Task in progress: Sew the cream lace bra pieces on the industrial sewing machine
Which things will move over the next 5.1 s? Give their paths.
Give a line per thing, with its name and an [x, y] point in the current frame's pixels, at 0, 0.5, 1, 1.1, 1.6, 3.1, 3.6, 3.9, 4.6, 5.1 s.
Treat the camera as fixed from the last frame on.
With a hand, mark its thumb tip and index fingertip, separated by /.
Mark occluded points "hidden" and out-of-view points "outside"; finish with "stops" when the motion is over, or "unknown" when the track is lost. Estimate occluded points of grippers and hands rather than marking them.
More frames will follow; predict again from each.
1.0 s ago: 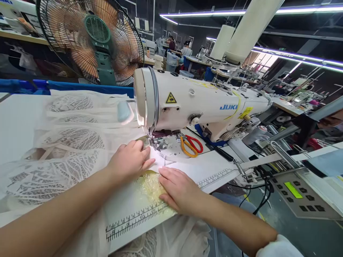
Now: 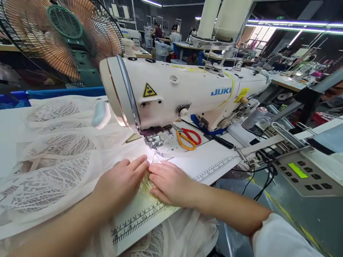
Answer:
cream lace bra piece: [67, 186] [78, 179] [76, 173] [76, 172] [70, 168] outside [70, 221] [74, 203] [50, 192] [53, 178]
left hand: [139, 174]/[147, 168] [147, 174]/[150, 165] [142, 169]/[146, 161] [141, 167]/[145, 158] [140, 160]/[142, 152] unknown
right hand: [148, 193]/[148, 181] [150, 190]/[151, 182] [151, 191]/[152, 182] [151, 191]/[152, 182] [150, 191]/[152, 183] [154, 185]/[153, 189] [140, 188]/[139, 181] [131, 191]/[128, 178] [149, 183]/[147, 175] [149, 182]/[149, 178]

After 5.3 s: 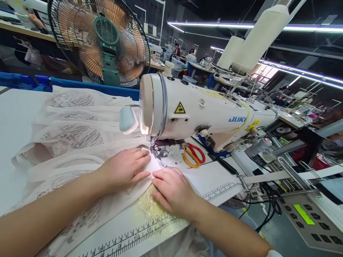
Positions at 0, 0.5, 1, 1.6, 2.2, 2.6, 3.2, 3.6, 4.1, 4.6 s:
cream lace bra piece: [78, 168] [76, 168] [79, 155] [76, 155] [75, 147] [83, 144] [90, 127] stops
cream lace bra piece: outside outside outside outside outside outside outside outside [73, 204] [42, 228]
left hand: [150, 173]/[150, 161] [149, 173]/[150, 161] [147, 166]/[147, 165] [138, 170]/[151, 169] [135, 165]/[140, 164] [78, 193]/[85, 182] outside outside unknown
right hand: [152, 193]/[151, 186] [152, 192]/[151, 185] [151, 192]/[150, 178] [150, 192]/[151, 172] [151, 192]/[151, 175] outside outside unknown

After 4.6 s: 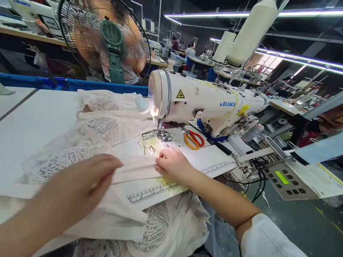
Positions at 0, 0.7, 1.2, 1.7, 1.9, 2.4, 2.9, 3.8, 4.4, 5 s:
cream lace bra piece: [86, 186] [100, 164] [99, 162] [100, 161] [100, 161] [105, 154] [104, 153] [97, 182] [109, 165] [109, 160]
left hand: [107, 173]/[117, 167] [160, 152]/[159, 143] [158, 151]/[158, 145] [152, 154]/[158, 154] [151, 157]/[158, 154] [152, 151]/[157, 148] [149, 143]/[153, 140] unknown
right hand: [155, 169]/[159, 167] [165, 175]/[163, 162] [164, 175]/[161, 164] [156, 171]/[155, 163] [156, 172]/[156, 162] [160, 172]/[159, 164] [160, 170]/[160, 164] [173, 183]/[163, 183] [164, 157]/[163, 159] [145, 165]/[147, 156]

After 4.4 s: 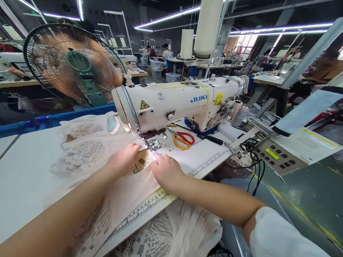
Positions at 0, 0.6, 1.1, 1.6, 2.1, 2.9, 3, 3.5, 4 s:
cream lace bra piece: [99, 193] [99, 187] [93, 178] [93, 173] [91, 168] [87, 162] [87, 162] [84, 159] hidden
cream lace bra piece: [171, 230] [171, 230] [171, 230] [171, 230] [171, 230] [171, 230] [171, 230] [171, 230] [159, 229]
left hand: [133, 153]/[136, 151] [140, 157]/[142, 157] [145, 162]/[147, 156] [146, 160]/[146, 155] [143, 156]/[145, 152] [138, 160]/[148, 157] [138, 159]/[148, 156] [135, 151]/[144, 150] unknown
right hand: [154, 168]/[154, 169] [138, 181]/[139, 171] [151, 181]/[149, 172] [153, 176]/[153, 173] [152, 178]/[150, 170] [152, 177]/[151, 169] [152, 177]/[151, 169] [152, 177]/[151, 170] [178, 240]/[168, 235]

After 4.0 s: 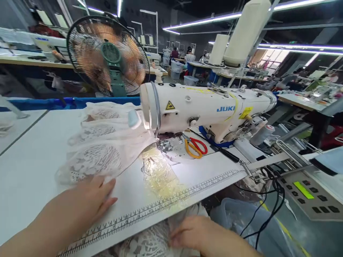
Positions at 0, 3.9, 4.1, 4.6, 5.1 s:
cream lace bra piece: [158, 239] [130, 147] [93, 173] [93, 171] [93, 166]
right hand: outside/[167, 249] [169, 180]/[170, 177] [169, 182]/[166, 178] [167, 183]/[163, 177] [158, 183]/[157, 174]

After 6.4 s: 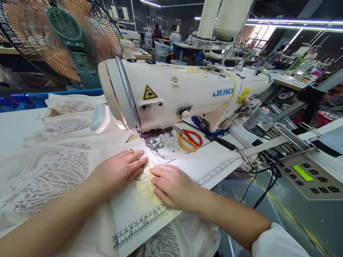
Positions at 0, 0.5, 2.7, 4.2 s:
cream lace bra piece: [62, 186] [62, 178] [85, 212] [76, 188]
left hand: [142, 167]/[147, 162] [139, 156]/[141, 150] [133, 151]/[136, 152] [143, 168]/[145, 158]
right hand: [154, 190]/[151, 185] [153, 190]/[152, 185] [147, 186]/[142, 180] [149, 192]/[145, 180]

